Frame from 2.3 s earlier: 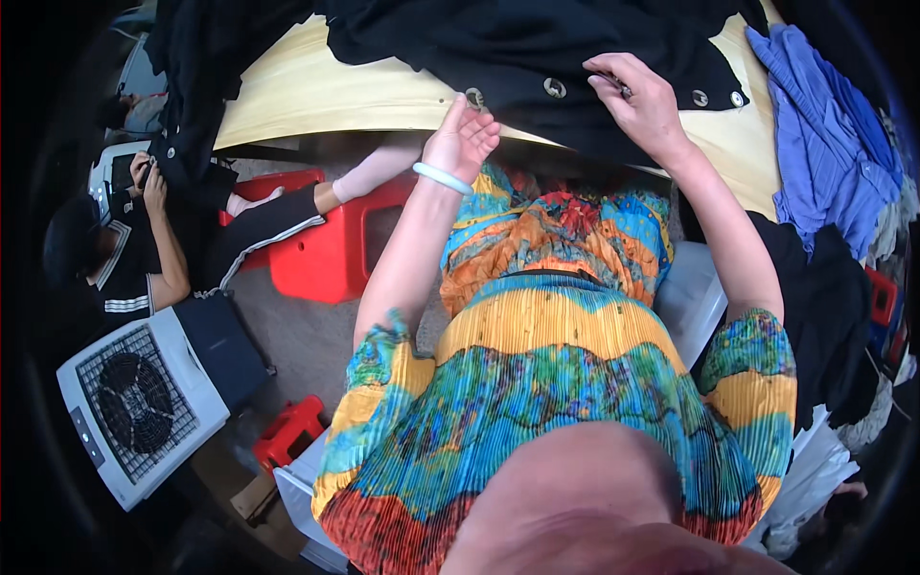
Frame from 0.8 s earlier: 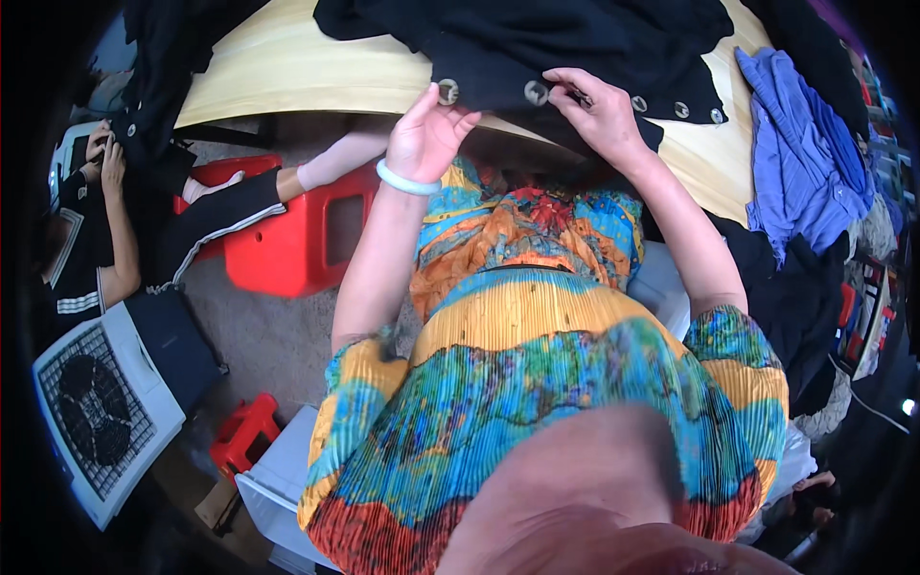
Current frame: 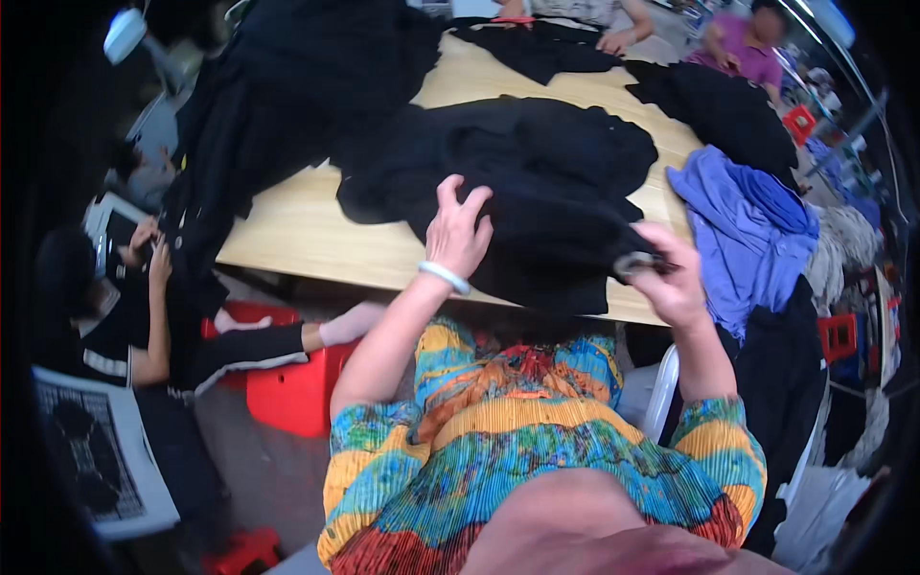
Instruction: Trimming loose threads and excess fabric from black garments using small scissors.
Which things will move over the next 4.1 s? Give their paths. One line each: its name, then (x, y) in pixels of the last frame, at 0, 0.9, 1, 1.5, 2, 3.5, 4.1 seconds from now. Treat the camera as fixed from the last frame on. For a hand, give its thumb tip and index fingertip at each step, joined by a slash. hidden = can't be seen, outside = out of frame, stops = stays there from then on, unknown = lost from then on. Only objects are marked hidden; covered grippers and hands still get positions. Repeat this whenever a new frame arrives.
small thread scissors: (658, 263) (786, 200) (817, 190) hidden hidden hidden hidden
black buttoned garment: (510, 187) (569, 176) (593, 162) (677, 167) (713, 209) (586, 125) (593, 127)
black buttoned garment: hidden hidden hidden (439, 160) (439, 160) (499, 182) (420, 172)
left hand: (480, 218)/(484, 187) (489, 9)/(496, 14) outside (751, 275)/(777, 256) (592, 300)/(595, 232) (544, 225)/(512, 203) (529, 260)/(523, 240)
right hand: (622, 276)/(617, 239) (754, 191)/(754, 182) (762, 170)/(767, 168) (736, 213)/(749, 177) (826, 212)/(831, 194) (619, 163)/(615, 146) (484, 141)/(507, 124)

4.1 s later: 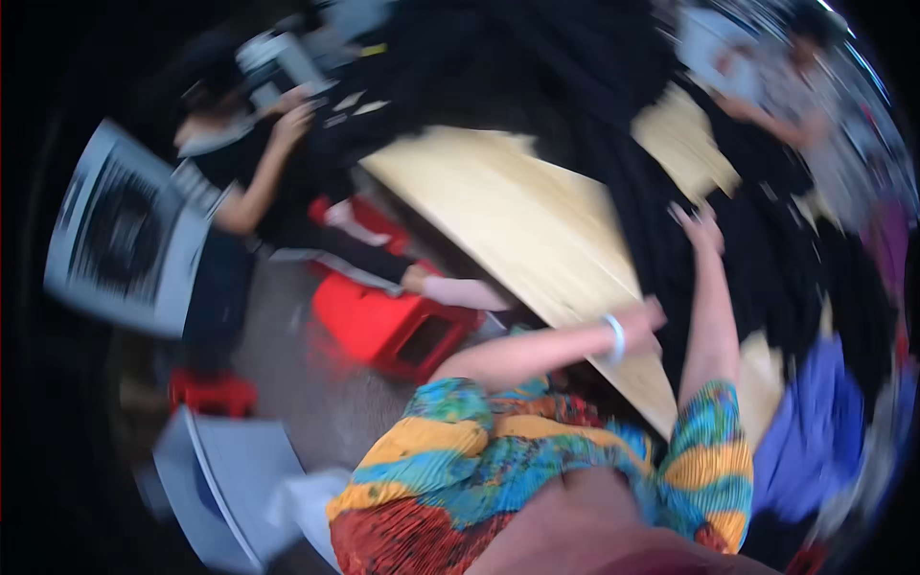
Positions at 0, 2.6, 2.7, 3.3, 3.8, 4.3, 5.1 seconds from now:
small thread scissors: hidden (708, 315) (709, 315) (724, 375) (699, 343) (689, 356) (792, 523)
black buttoned garment: (647, 230) (705, 343) (704, 345) (690, 357) (690, 371) (684, 380) (712, 352)
left hand: (658, 345)/(664, 323) (663, 305)/(670, 297) (662, 310)/(669, 295) (653, 332)/(664, 322) (646, 345)/(650, 330) (652, 344)/(652, 335) (663, 311)/(661, 312)
right hand: (686, 209)/(712, 205) (683, 314)/(712, 282) (684, 311)/(712, 280) (698, 368)/(716, 330) (668, 345)/(680, 314) (664, 363)/(675, 330) (816, 378)/(822, 353)

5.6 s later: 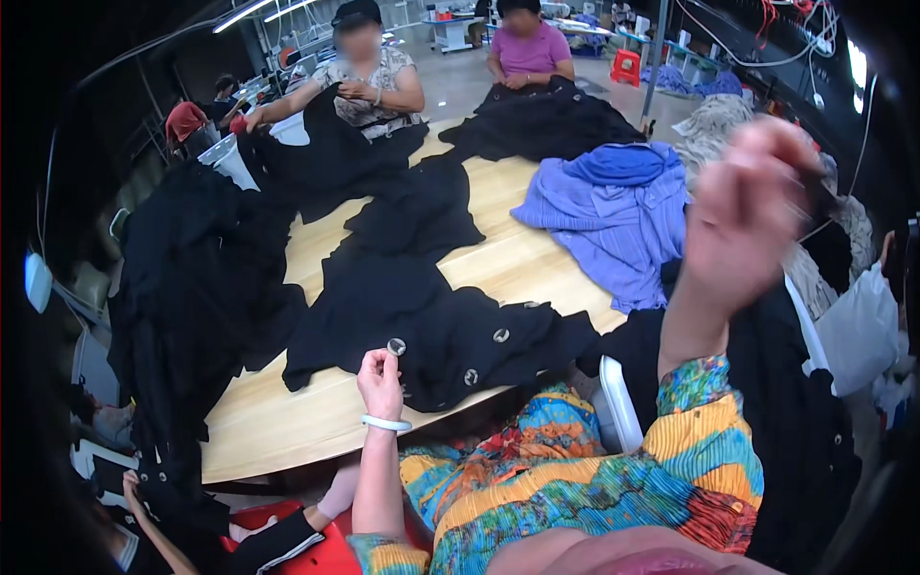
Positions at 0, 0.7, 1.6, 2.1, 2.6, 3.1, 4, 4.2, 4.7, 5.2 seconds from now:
small thread scissors: (822, 194) (576, 126) (417, 354) (413, 350) (443, 328) (417, 334) (405, 338) (403, 358) (408, 354) (425, 275)
black buttoned garment: (417, 331) (419, 329) (421, 335) (422, 340) (426, 340) (426, 344) (420, 346) (418, 347) (419, 354) (415, 346)
left hand: (392, 351)/(393, 356) (392, 352)/(393, 358) (391, 344)/(396, 344) (397, 353)/(400, 351) (371, 360)/(371, 358) (404, 359)/(386, 337) (379, 358)/(381, 357) (372, 361)/(373, 360) (369, 363)/(373, 360) (371, 346)/(370, 343)
right hand: (775, 162)/(775, 141) (559, 130)/(530, 120) (428, 357)/(426, 361) (418, 350)/(420, 357) (420, 349)/(412, 323) (413, 339)/(416, 330) (404, 348)/(410, 330) (413, 364)/(413, 347) (410, 358)/(410, 347) (402, 303)/(400, 268)

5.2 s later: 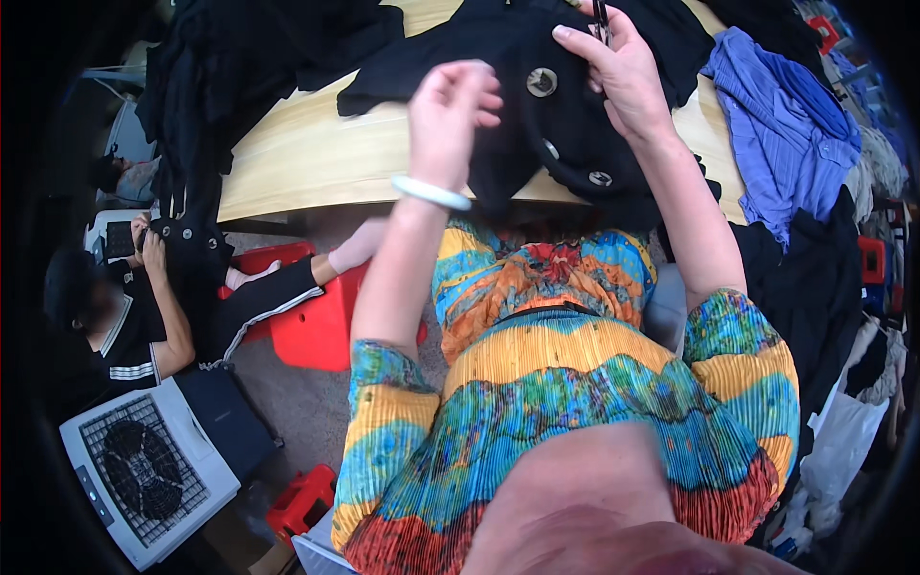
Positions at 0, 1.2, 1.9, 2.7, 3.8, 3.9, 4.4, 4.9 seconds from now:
small thread scissors: (601, 20) (579, 99) (578, 103) (577, 81) outside (658, 21) (637, 51) (574, 68)
black buttoned garment: (543, 93) (559, 98) (548, 101) (540, 103) (552, 101) (558, 110) (552, 122) (550, 119)
left hand: (485, 69)/(482, 69) (527, 137)/(529, 89) (513, 130)/(498, 78) (498, 102)/(497, 87) (475, 75)/(478, 38) (498, 105)/(504, 83) (508, 121)/(513, 87) (519, 115)/(519, 86)
right hand: (556, 34)/(566, 0) (541, 100)/(539, 66) (542, 131)/(539, 97) (544, 107)/(539, 77) outside (624, 22)/(621, 6) (604, 49)/(607, 32) (553, 95)/(546, 64)

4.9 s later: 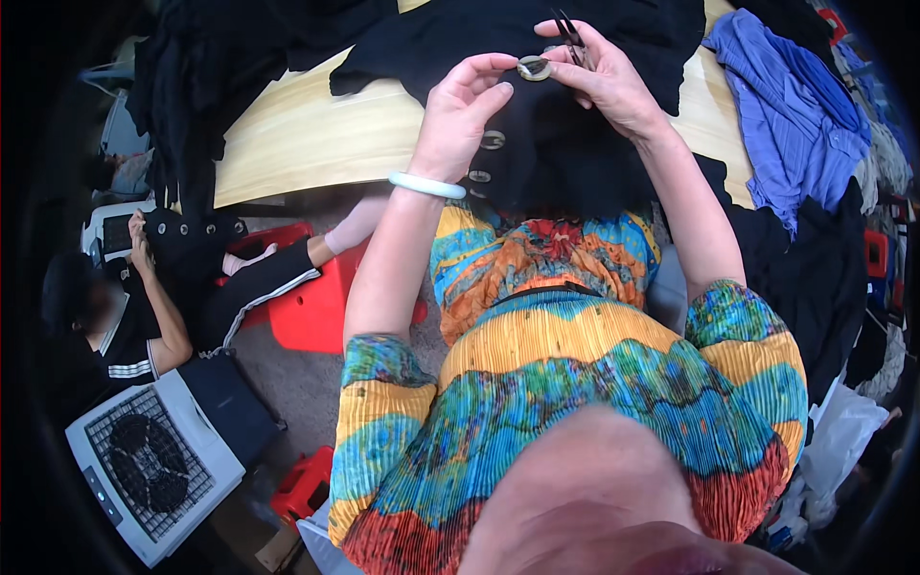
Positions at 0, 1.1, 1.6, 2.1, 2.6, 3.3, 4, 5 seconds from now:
small thread scissors: (572, 40) (579, 55) (611, 36) (655, 7) (633, 13) (631, 14) (526, 108) (586, 86)
left hand: (513, 90)/(513, 59) (513, 73)/(509, 63) (506, 90)/(518, 93) (533, 119)/(538, 89) (530, 104)/(536, 67) (506, 92)/(503, 85) (484, 81)/(494, 82) (482, 58)/(489, 63)
right hand: (549, 68)/(541, 36) (548, 72)/(548, 38) (598, 55)/(574, 33) (641, 5)/outside (606, 13)/(602, 3) (605, 16)/(602, 3) (545, 114)/(519, 130) (546, 90)/(569, 52)

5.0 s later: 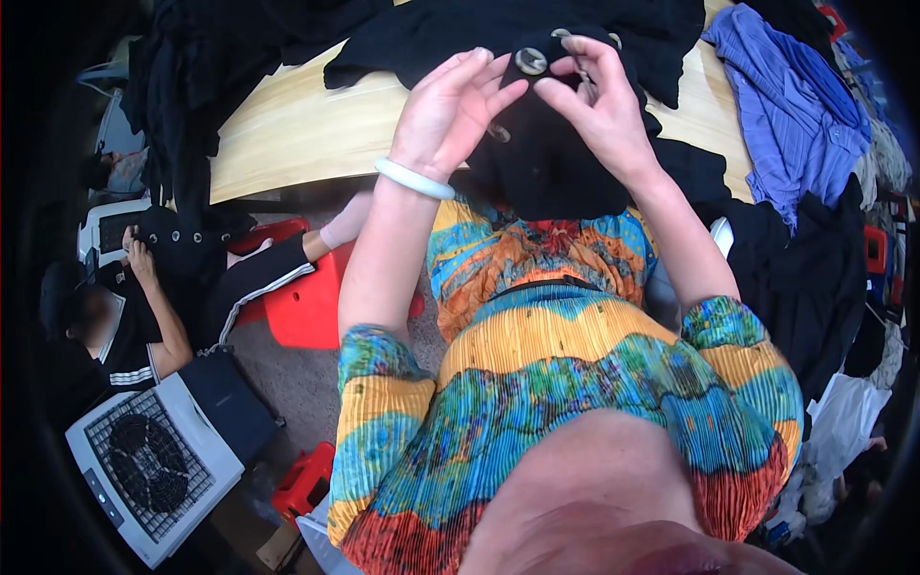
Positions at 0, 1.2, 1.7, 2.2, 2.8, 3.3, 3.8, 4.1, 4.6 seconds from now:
small thread scissors: (585, 79) (595, 62) (558, 75) (565, 76) (561, 67) (552, 68) (536, 80) (526, 68) (527, 78)
left hand: (479, 51)/(487, 56) (483, 88)/(482, 55) (483, 86)/(476, 63) (475, 82)/(471, 72) (486, 90)/(484, 75) (506, 102)/(502, 91) (511, 85)/(504, 76) (488, 60)/(493, 57) (494, 60)/(495, 60)
right hand: (545, 83)/(568, 44) (560, 83)/(564, 34) (537, 90)/(544, 52) (530, 97)/(534, 64) (526, 92)/(532, 56) (516, 92)/(523, 54) (513, 99)/(522, 65) (538, 82)/(529, 88) (538, 83)/(528, 100)

